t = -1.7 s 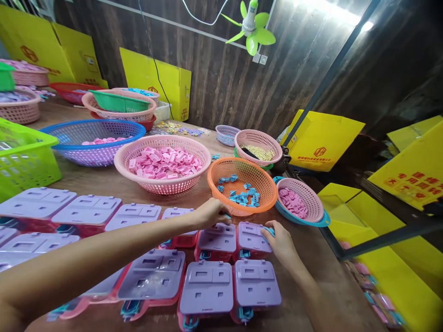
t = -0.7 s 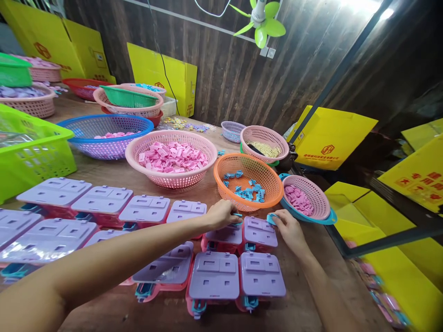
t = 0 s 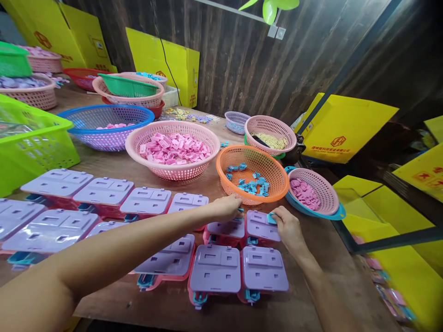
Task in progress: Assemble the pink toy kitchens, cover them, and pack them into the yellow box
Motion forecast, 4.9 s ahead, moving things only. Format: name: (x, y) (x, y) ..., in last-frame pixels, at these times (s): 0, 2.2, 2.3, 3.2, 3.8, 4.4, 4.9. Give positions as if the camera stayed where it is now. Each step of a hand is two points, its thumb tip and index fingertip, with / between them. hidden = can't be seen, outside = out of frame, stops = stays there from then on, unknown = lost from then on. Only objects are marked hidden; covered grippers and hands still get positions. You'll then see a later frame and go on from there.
blue plastic toy lid piece: hidden (145, 188) (142, 194) (156, 192) (161, 194) (161, 194) hidden
left hand: (243, 215)/(241, 209) (142, 187)/(156, 183) (136, 191)/(152, 187) (156, 192)/(159, 191) (159, 192)/(158, 195) (159, 192)/(162, 192) (229, 178)/(233, 177)
right hand: (273, 213)/(272, 220) (231, 176)/(234, 177) (231, 168)/(233, 171) (196, 198)/(195, 203) (196, 197)/(196, 205) (198, 195)/(195, 197) unknown

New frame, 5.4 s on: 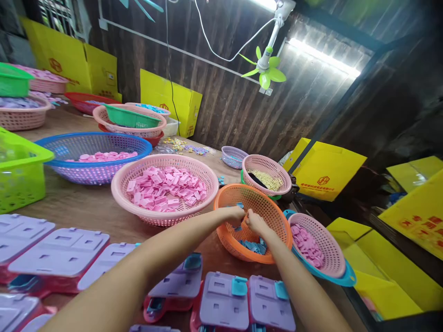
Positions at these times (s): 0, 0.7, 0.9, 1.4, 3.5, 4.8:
blue plastic toy lid piece: hidden (57, 220) outside (13, 241) (24, 228) (24, 228)
blue plastic toy lid piece: hidden (171, 250) (106, 253) (78, 252) (88, 240) (88, 240)
left hand: (241, 227)/(244, 223) (64, 219)/(83, 210) outside/(2, 237) (18, 235)/(23, 236) (264, 228)/(265, 227) outside

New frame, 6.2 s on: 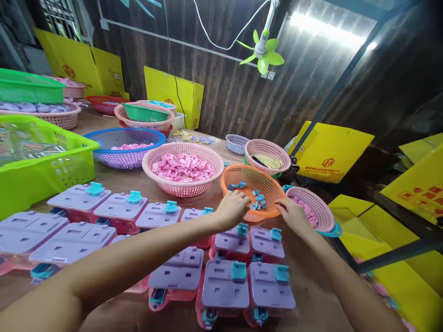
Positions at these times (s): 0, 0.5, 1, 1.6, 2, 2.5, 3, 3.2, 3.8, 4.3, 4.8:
blue plastic toy lid piece: hidden hidden hidden (197, 266) (191, 260) (190, 263) (190, 262) (190, 262) (191, 257) stops
blue plastic toy lid piece: hidden hidden hidden (158, 235) (114, 241) (139, 255) (138, 253) (140, 254) (140, 247) stops
blue plastic toy lid piece: hidden hidden hidden hidden hidden hidden hidden hidden hidden (260, 191) (245, 184)
right hand: (278, 207)/(274, 205) (254, 199)/(255, 197) (265, 192)/(256, 186) (201, 257)/(189, 253) (196, 255)/(188, 263) (198, 257)/(188, 266) (198, 257)/(189, 263) (197, 258)/(188, 264) (250, 194)/(250, 191) (257, 195)/(257, 193) (243, 187)/(239, 187)

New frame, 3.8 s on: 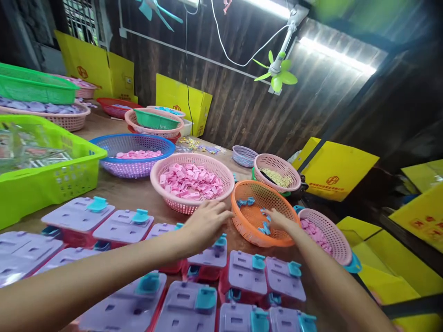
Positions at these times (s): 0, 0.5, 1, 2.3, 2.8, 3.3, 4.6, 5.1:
blue plastic toy lid piece: hidden hidden (257, 207) (18, 261) (30, 255) (40, 254) (25, 269) (51, 264)
blue plastic toy lid piece: hidden (275, 212) (265, 207) (89, 273) (89, 273) (85, 274) hidden hidden
left hand: (227, 225)/(234, 219) (274, 222)/(277, 221) (259, 211)/(262, 210) (6, 259)/(22, 253) (22, 254)/(31, 253) (33, 251)/(40, 252) (17, 279)/(5, 272) (45, 271)/(27, 266)
right hand: (264, 214)/(263, 211) (271, 217)/(271, 213) (264, 211)/(257, 210) (83, 269)/(90, 279) (87, 265)/(92, 274) (85, 267)/(85, 280) unknown

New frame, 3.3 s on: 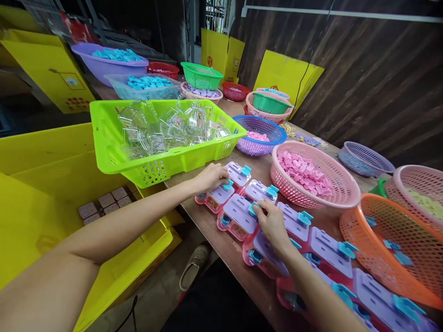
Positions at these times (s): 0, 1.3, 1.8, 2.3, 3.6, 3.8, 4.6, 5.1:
pink plastic toy lid piece: hidden hidden hidden hidden hidden hidden (351, 186) (329, 228)
left hand: (229, 182)/(229, 184) (227, 194)/(224, 189) (228, 195)/(225, 189) (228, 194)/(226, 189) (317, 182)/(324, 173) unknown

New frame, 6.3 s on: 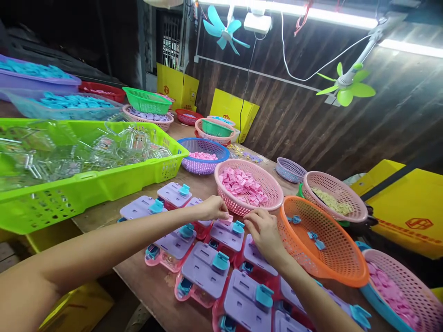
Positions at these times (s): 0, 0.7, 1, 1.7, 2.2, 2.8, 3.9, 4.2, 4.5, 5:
pink plastic toy lid piece: hidden hidden hidden hidden (229, 180) (177, 182) (173, 186) stops
pink plastic toy lid piece: hidden hidden hidden hidden (254, 195) (197, 196) (198, 201) stops
left hand: (229, 217)/(226, 219) (228, 221)/(228, 223) (239, 197)/(240, 196) unknown
right hand: (248, 221)/(244, 222) (261, 205)/(257, 203) (260, 197)/(255, 192) (248, 193)/(249, 191) (254, 193)/(249, 188) (197, 199)/(202, 197) (195, 196)/(199, 205) stops

